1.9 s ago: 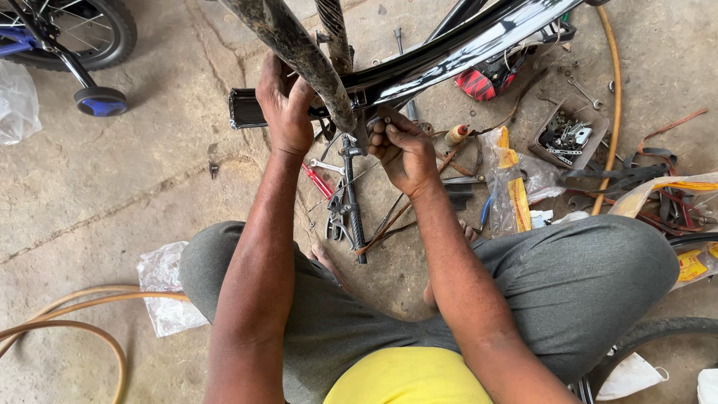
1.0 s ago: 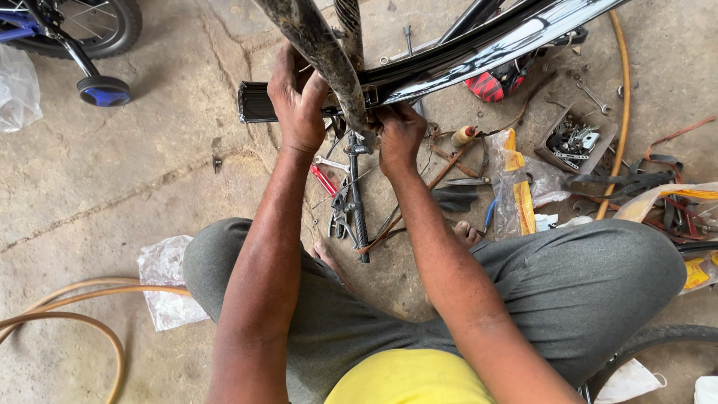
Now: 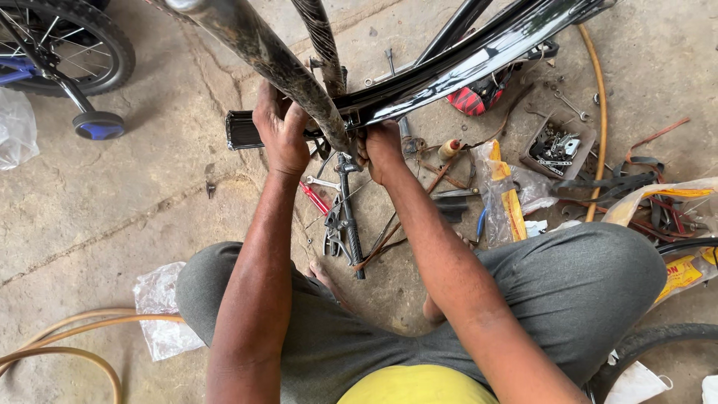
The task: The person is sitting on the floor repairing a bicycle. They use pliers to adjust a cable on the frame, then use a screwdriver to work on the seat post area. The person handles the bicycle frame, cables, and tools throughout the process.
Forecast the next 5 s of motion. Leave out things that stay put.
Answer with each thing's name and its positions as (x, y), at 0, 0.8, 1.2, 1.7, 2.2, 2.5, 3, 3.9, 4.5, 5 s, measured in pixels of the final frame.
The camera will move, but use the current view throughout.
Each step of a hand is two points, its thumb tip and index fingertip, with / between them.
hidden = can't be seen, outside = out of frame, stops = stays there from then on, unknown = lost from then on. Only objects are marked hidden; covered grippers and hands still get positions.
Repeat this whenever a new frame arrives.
glossy black mudguard: (438, 76) (414, 85) (426, 89) (444, 103) (414, 80) (415, 77) (415, 81) (422, 82) (422, 79) (432, 80)
left hand: (300, 98)/(297, 78) (297, 98)/(294, 73) (303, 99)/(298, 76) (303, 98)/(298, 76) (309, 106)/(281, 58) (304, 107)/(276, 58) (300, 98)/(294, 66) (303, 105)/(295, 67) (308, 98)/(304, 73) (305, 99)/(305, 78)
right hand: (360, 118)/(364, 133) (364, 130)/(354, 133) (365, 133)/(358, 123) (364, 134)/(357, 136) (368, 123)/(365, 124) (372, 141)/(373, 151) (365, 121)/(359, 115) (372, 140)/(367, 149) (368, 127)/(366, 131) (369, 134)/(358, 127)

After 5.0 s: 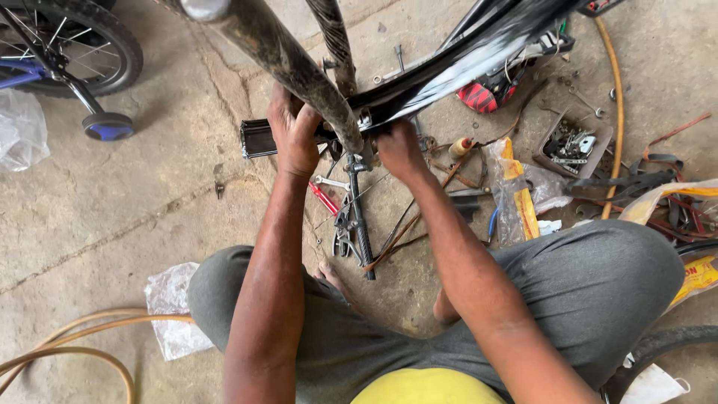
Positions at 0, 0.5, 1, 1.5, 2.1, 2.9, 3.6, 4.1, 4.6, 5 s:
glossy black mudguard: (443, 74) (446, 77) (456, 78) (450, 77) (455, 76) (442, 69) (441, 86) (435, 88) (467, 94) (464, 95)
small silver wrench: (332, 183) (332, 183) (332, 183) (332, 183) (332, 183) (332, 183) (332, 183) (332, 183) (358, 177) (379, 171)
left hand: (312, 98)/(311, 74) (319, 103)/(321, 106) (315, 104)/(316, 95) (318, 107)/(315, 81) (314, 106)/(308, 75) (310, 102)/(302, 74) (311, 100)/(302, 72) (321, 98)/(291, 54) (335, 129)/(333, 118) (334, 133)/(311, 107)
right hand: (377, 129)/(366, 123) (376, 135)/(376, 140) (376, 135)/(367, 142) (377, 139)/(376, 142) (371, 135)/(366, 133) (375, 146)/(379, 152) (387, 114)/(366, 81) (388, 138)/(388, 137) (331, 195)/(332, 188) (325, 192)/(330, 185)

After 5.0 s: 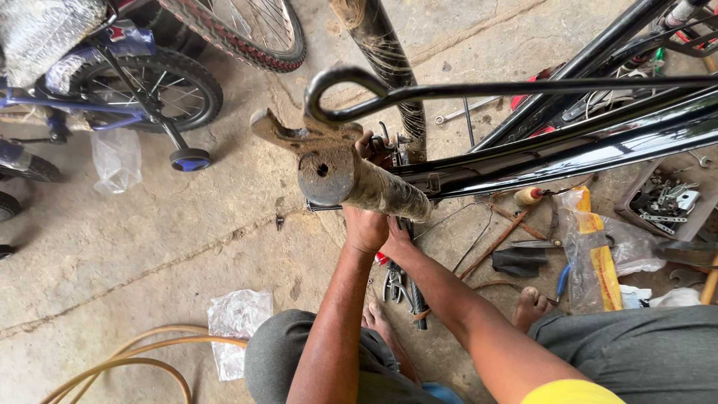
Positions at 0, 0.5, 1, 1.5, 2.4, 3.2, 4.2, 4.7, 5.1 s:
glossy black mudguard: (538, 159) (542, 148) (530, 152) (530, 150) (522, 152) (531, 158) (517, 155) (505, 149) (509, 153)
small silver wrench: (431, 221) (459, 216) (425, 208) (434, 201) (426, 197) (434, 202) (424, 199) stops
left hand: (389, 187)/(368, 156) (378, 162)/(369, 129) (371, 168)/(363, 130) (377, 169)/(365, 125) (373, 166)/(351, 115) (372, 171)/(365, 127) (369, 167)/(356, 119) (370, 158)/(352, 110) (370, 164)/(349, 111)
right hand: (369, 223)/(374, 216) (458, 222)/(459, 207) (425, 196)/(428, 176) (434, 199)/(438, 176) (425, 196)/(423, 187) (435, 199)/(428, 185) (419, 200)/(428, 174) (429, 196)/(435, 170) (420, 203)/(424, 202)

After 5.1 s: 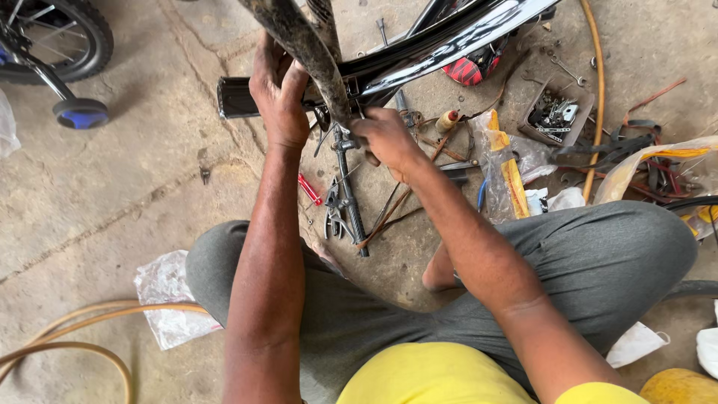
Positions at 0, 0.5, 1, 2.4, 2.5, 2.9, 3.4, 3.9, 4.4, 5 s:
black bicycle frame with fork: (333, 88) (339, 96) (341, 94) (344, 102) (344, 97) (340, 92) (336, 94) (339, 97) (338, 96) (342, 91)
glossy black mudguard: (426, 52) (432, 58) (425, 62) (421, 73) (426, 68) (446, 55) (446, 55) (447, 60) (436, 58) (437, 57)
small silver wrench: (361, 117) (359, 122) (363, 120) (364, 132) (365, 125) (380, 115) (370, 117) (364, 119) (357, 121) (361, 117)
left hand: (299, 72)/(270, 21) (302, 73)/(285, 24) (310, 68)/(292, 24) (301, 74)/(292, 38) (302, 67)/(303, 42) (303, 78)/(294, 42) (289, 68)/(290, 56) (296, 73)/(288, 40) (291, 66)/(278, 32) (299, 69)/(294, 42)
right hand: (357, 130)/(361, 133) (358, 128)/(363, 97) (363, 121)/(365, 97) (367, 134)/(369, 127) (370, 140)/(371, 143) (378, 120)/(377, 103) (374, 122)/(372, 105) (369, 116)/(362, 110) (363, 133)/(357, 115) (366, 124)/(368, 100)

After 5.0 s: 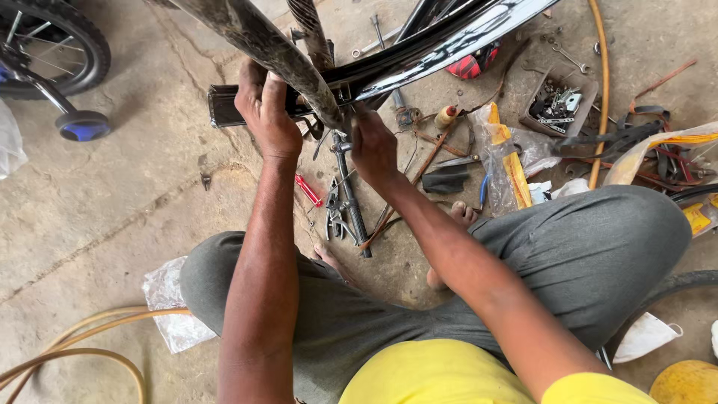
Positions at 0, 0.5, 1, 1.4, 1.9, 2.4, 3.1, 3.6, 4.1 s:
black bicycle frame with fork: (325, 95) (325, 100) (322, 97) (325, 92) (321, 92) (320, 99) (318, 91) (314, 87) (316, 82)
glossy black mudguard: (421, 54) (418, 61) (420, 52) (432, 48) (437, 49) (439, 50) (439, 60) (435, 59) (439, 54)
small silver wrench: (351, 119) (353, 122) (356, 131) (359, 121) (353, 122) (352, 129) (314, 144) stops
left hand: (278, 76)/(273, 49) (275, 74)/(269, 44) (277, 80)/(268, 48) (288, 80)/(283, 54) (284, 77)/(270, 43) (278, 86)/(265, 43) (288, 56)/(285, 41) stops
right hand: (357, 126)/(357, 101) (363, 129)/(355, 104) (352, 133)/(344, 124) (363, 123)/(361, 99) (360, 119)/(350, 107) (363, 120)/(352, 114) (319, 149)/(312, 149) (316, 132)/(314, 136) (322, 138)/(316, 132)

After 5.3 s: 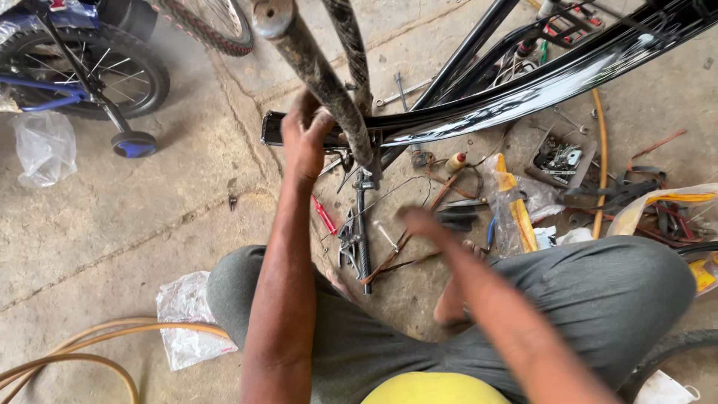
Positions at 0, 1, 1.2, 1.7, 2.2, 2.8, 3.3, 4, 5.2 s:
black bicycle frame with fork: (362, 135) (367, 129) (353, 118) (345, 91) (320, 98) stops
glossy black mudguard: (482, 108) (436, 77) (371, 54) (326, 34) (298, 53) stops
thin U-shaped metal mudguard stay: (415, 185) (415, 185) (415, 185) (415, 185) (415, 185) (420, 173) (423, 182) (474, 184) (508, 152)
left hand: (331, 116)/(323, 89) (270, 30)/(284, 34) (206, 3)/(226, 4) (123, 69)/(111, 64) (431, 76)/(428, 83) (295, 71)/(302, 67) (272, 64)/(277, 64) (419, 154)/(433, 151) (449, 209)/(459, 182)
right hand: (404, 217)/(400, 214) (469, 5)/(458, 25) (446, 6)/(436, 4) (407, 17)/(404, 24) (505, 172)/(505, 161) (410, 182)/(424, 178) (433, 187)/(434, 181) (414, 257)/(407, 252) (517, 141)/(508, 135)

